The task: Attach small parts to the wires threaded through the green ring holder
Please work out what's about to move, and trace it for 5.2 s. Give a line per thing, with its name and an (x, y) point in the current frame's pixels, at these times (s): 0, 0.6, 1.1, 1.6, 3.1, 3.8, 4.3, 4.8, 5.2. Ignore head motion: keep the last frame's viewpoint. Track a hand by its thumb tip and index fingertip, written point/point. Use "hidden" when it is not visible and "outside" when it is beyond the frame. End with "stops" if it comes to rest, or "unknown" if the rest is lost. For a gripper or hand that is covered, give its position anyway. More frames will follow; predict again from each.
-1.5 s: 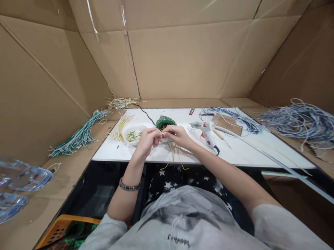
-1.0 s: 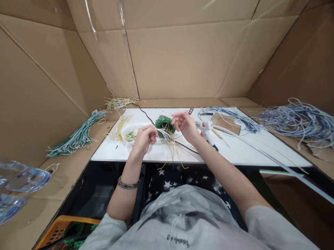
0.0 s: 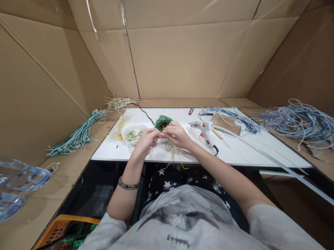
left hand: (162, 135)/(160, 138) (159, 135)/(162, 131) (161, 135)/(161, 141) (157, 141)/(156, 142) (155, 143)/(157, 138) (159, 142)/(156, 145) (156, 142)/(158, 143) (161, 137)/(156, 144) (161, 139)/(157, 142)

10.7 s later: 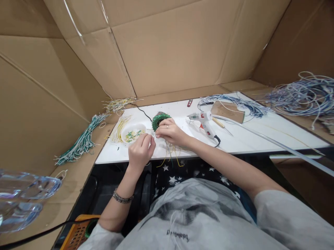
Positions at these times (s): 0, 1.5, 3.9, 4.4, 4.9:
left hand: (151, 139)/(154, 139) (154, 138)/(153, 143) (163, 153)/(166, 152) (165, 157)/(170, 157) (170, 155)/(175, 155)

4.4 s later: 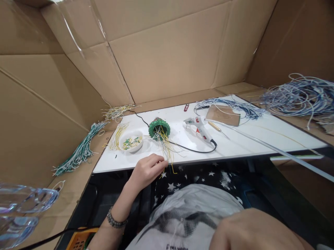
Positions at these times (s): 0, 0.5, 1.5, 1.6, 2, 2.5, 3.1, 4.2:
left hand: (162, 164)/(167, 164) (167, 162)/(171, 162) (153, 147)/(160, 145) (153, 145)/(158, 144) (145, 142)/(149, 142) (148, 143)/(153, 147) (165, 141)/(168, 137) (154, 134)/(151, 138)

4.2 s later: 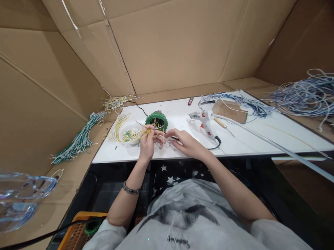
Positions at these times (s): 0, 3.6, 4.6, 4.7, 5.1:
left hand: (156, 127)/(152, 130) (149, 132)/(153, 134) (166, 133)/(165, 135) (167, 133)/(165, 135) (163, 133)/(161, 136)
right hand: (172, 142)/(167, 139) (165, 132)/(162, 132) (166, 134)/(162, 133) (167, 135)/(162, 133) (174, 134)/(166, 134)

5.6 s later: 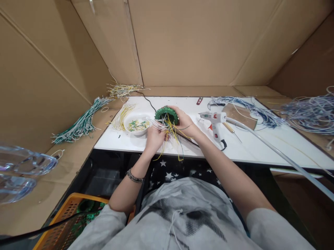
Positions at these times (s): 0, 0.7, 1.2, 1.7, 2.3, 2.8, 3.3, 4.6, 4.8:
green miniature Christmas tree with wires: (167, 117) (171, 109) (178, 105) (174, 118) (174, 124) stops
left hand: (167, 127)/(164, 129) (170, 125)/(168, 127) (172, 126)/(171, 130) (169, 126)/(168, 130) (167, 132)/(164, 136) (166, 134)/(166, 137) (166, 136)/(166, 137) stops
right hand: (169, 125)/(163, 106) (173, 122)/(179, 102) (171, 123)/(191, 101) (171, 128)/(186, 117) (171, 131)/(182, 120) (177, 140)/(169, 122) outside unknown

